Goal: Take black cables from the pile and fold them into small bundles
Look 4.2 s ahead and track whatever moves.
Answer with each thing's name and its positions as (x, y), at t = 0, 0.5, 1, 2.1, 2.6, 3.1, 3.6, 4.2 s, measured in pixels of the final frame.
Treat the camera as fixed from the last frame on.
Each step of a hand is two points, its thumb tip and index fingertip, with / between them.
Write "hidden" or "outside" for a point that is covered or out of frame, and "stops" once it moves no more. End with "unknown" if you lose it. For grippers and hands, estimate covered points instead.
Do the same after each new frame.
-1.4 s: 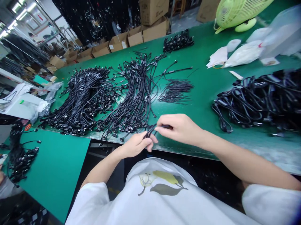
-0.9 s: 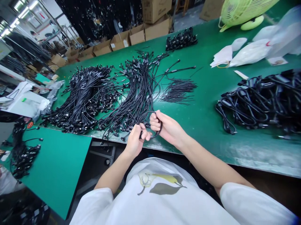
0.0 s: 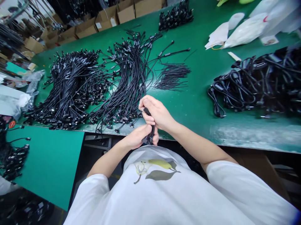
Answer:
black cable: (151, 128) (148, 115) (138, 116) (152, 115) (153, 125) (154, 129) (146, 111) (150, 110)
left hand: (152, 125)/(156, 133) (148, 111)/(149, 118) (132, 105)/(136, 108) (152, 112)/(157, 120) (154, 123)/(151, 131) (155, 130)/(153, 135) (145, 114)/(146, 120) (151, 114)/(152, 115)
right hand: (143, 98)/(142, 105) (146, 97)/(144, 99) (138, 118)/(135, 115) (152, 100)/(153, 106) (155, 127)/(155, 126) (157, 131)/(160, 131) (177, 69)/(180, 64) (174, 90)/(173, 92)

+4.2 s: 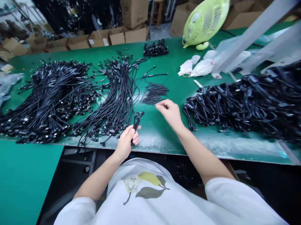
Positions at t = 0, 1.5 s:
thin black twist tie: (160, 105) (134, 123)
left hand: (136, 128)/(138, 128) (133, 119)/(137, 120)
right hand: (157, 106)/(155, 107) (135, 123)/(135, 128)

